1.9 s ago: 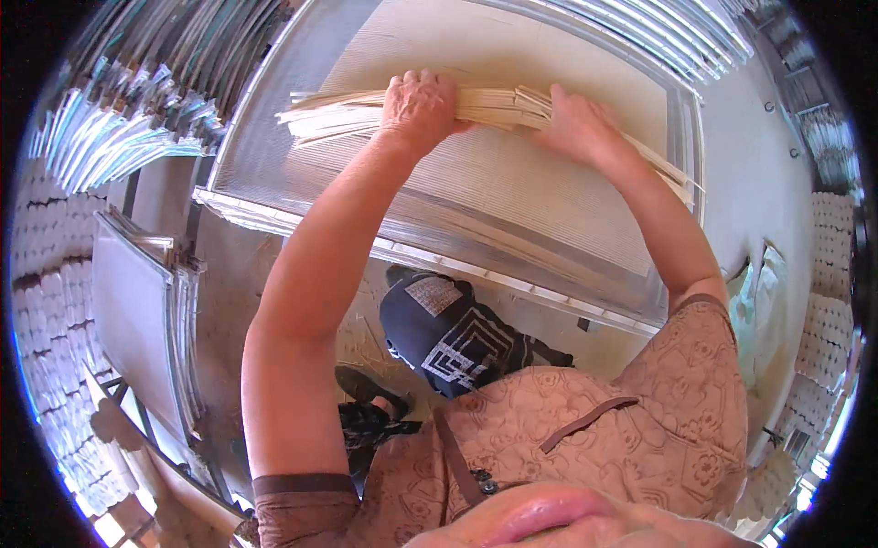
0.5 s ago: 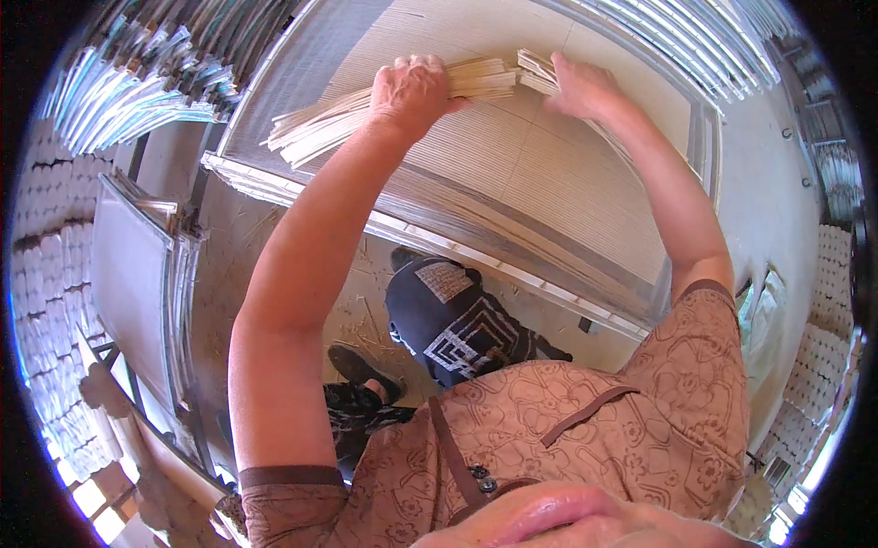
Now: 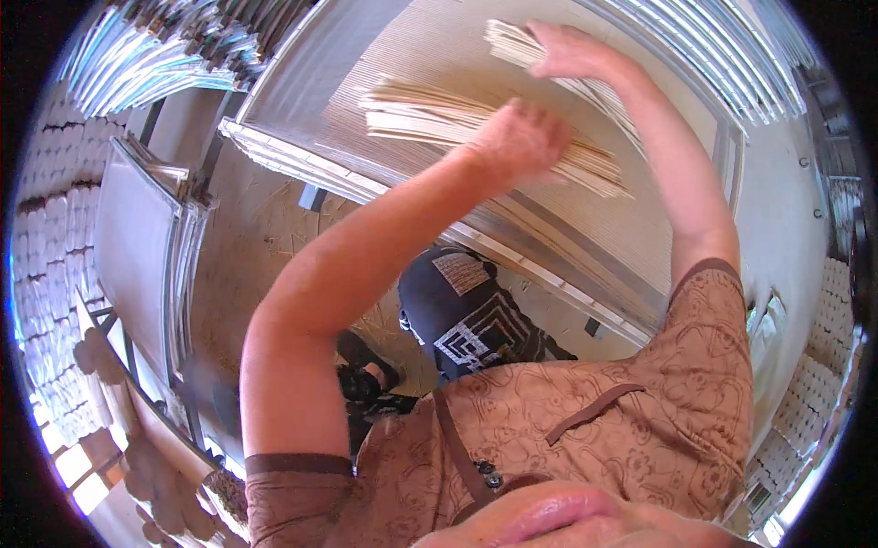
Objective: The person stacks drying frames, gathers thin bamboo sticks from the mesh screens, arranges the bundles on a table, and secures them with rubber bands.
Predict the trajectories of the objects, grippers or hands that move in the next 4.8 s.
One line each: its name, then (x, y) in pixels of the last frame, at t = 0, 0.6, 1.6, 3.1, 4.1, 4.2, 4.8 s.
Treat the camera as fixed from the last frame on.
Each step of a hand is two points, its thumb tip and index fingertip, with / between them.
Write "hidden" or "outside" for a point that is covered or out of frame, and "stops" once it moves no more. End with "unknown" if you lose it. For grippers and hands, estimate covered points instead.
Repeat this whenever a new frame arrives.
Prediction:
bundle of thin bamboo sticks: (487, 133) (512, 123) (513, 119) outside (334, 528) (334, 527) (339, 537)
left hand: (554, 176)/(548, 123) (554, 201)/(574, 124) (529, 166)/(530, 172) outside outside stops
right hand: (533, 72)/(525, 26) (684, 86)/(667, 70) (511, 81)/(521, 80) outside (323, 547)/(313, 534) (323, 546)/(312, 533) (312, 546)/(306, 536)

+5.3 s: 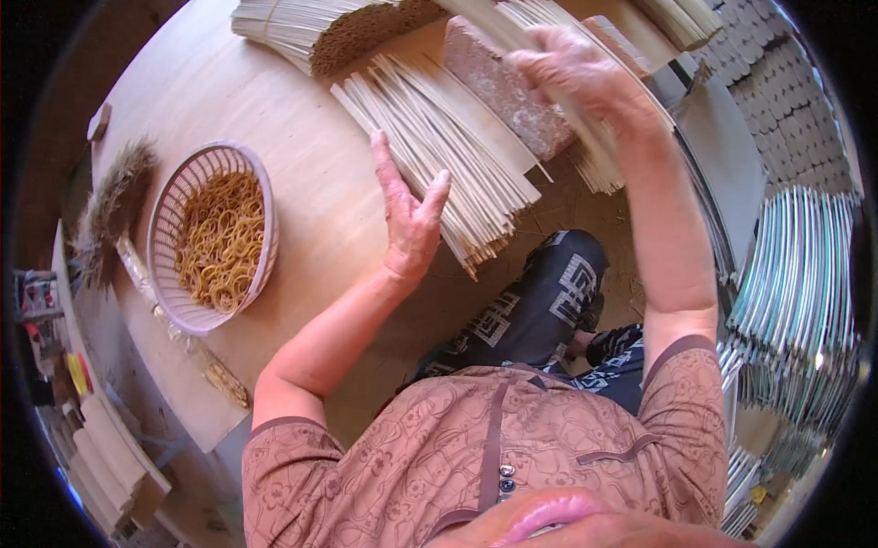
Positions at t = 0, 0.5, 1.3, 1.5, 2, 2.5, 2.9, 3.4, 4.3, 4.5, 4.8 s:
handful of thin bamboo sticks: (556, 68) (591, 80) hidden hidden hidden hidden hidden hidden hidden hidden hidden
yellow rubber band: hidden hidden hidden hidden hidden hidden hidden (238, 202) (415, 283) (456, 280) (414, 259)
left hand: (447, 177)/(384, 136) (447, 177)/(389, 133) (449, 175)/(395, 132) (434, 178)/(377, 134) (422, 228)/(380, 182) (235, 219)/(230, 215) (235, 217)/(230, 214) (230, 211)/(231, 210) (382, 274)/(385, 274) (427, 275)/(434, 271) (374, 249)/(385, 252)
right hand: (515, 58)/(527, 71) (597, 51)/(601, 36) (667, 112)/(650, 86) (687, 127)/(678, 109) (717, 213)/(706, 184) (703, 245)/(701, 220) (700, 251)/(699, 229) (663, 250)/(654, 225) (486, 277)/(455, 233) (482, 287)/(444, 276) (483, 277)/(476, 281)

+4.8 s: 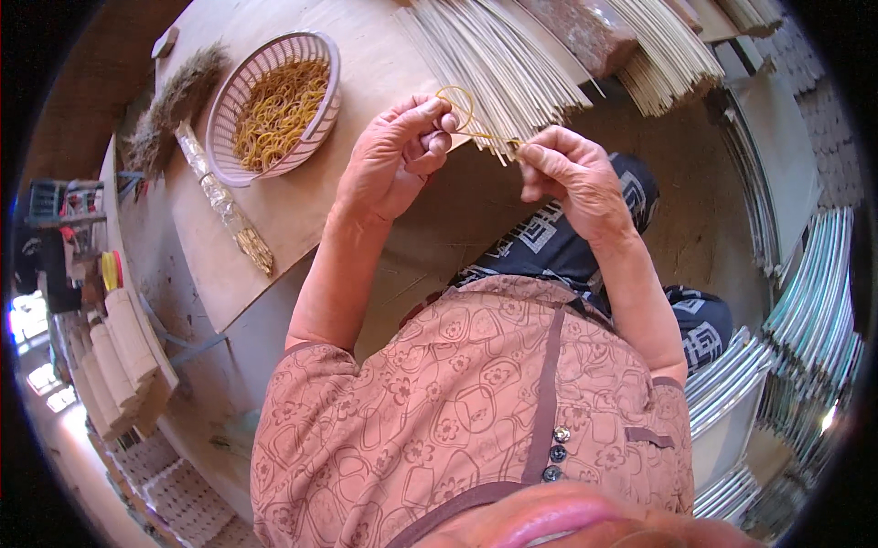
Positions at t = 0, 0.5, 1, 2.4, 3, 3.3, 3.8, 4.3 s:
yellow rubber band: (466, 121) (410, 133) (463, 148) hidden hidden hidden (713, 133) (753, 156)
left hand: (431, 103)/(440, 109) (400, 136)/(409, 138) (445, 146)/(452, 151) (354, 145)/(353, 132) (353, 159)/(349, 144) (358, 157)/(357, 142) (734, 116)/(726, 147) (755, 188)/(752, 206)
right hand: (531, 151)/(524, 157) (416, 103)/(414, 92) (465, 154)/(460, 151) (735, 117)/(712, 98) (741, 113)/(708, 91) (745, 137)/(727, 132) (717, 149)/(713, 156) (756, 104)/(724, 122)

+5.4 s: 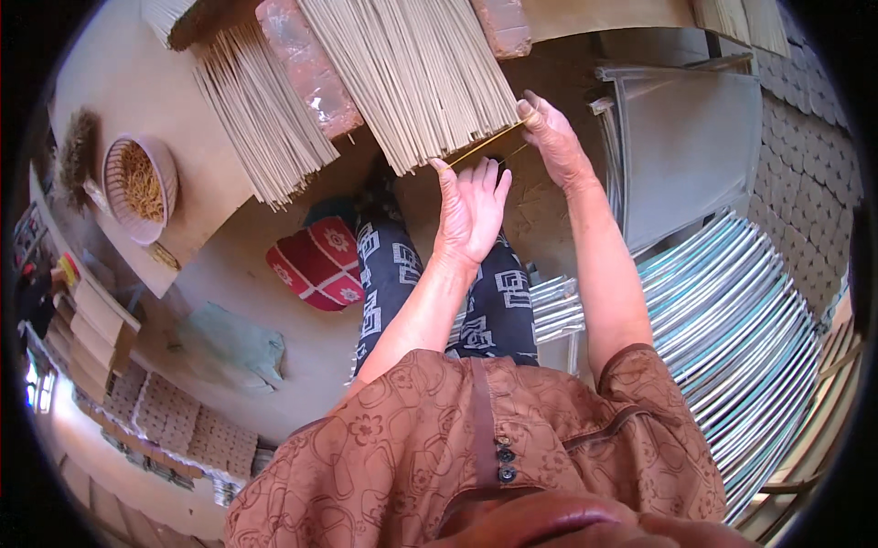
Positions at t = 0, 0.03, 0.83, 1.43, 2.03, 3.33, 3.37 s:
yellow rubber band: (483, 144) (482, 143) (470, 143) (454, 158) (443, 155) (445, 131) (443, 126)
left hand: (434, 171)/(479, 164) (435, 170)/(479, 161) (415, 180)/(455, 152) (394, 185)/(413, 161) (381, 172)/(377, 155) (380, 142)/(386, 128) (379, 140)/(385, 126)
right hand: (525, 106)/(529, 97) (523, 103)/(527, 95) (492, 97)/(477, 89) (490, 108)/(475, 106) (490, 113)/(473, 109) (496, 94)/(470, 95) (496, 91)/(469, 93)

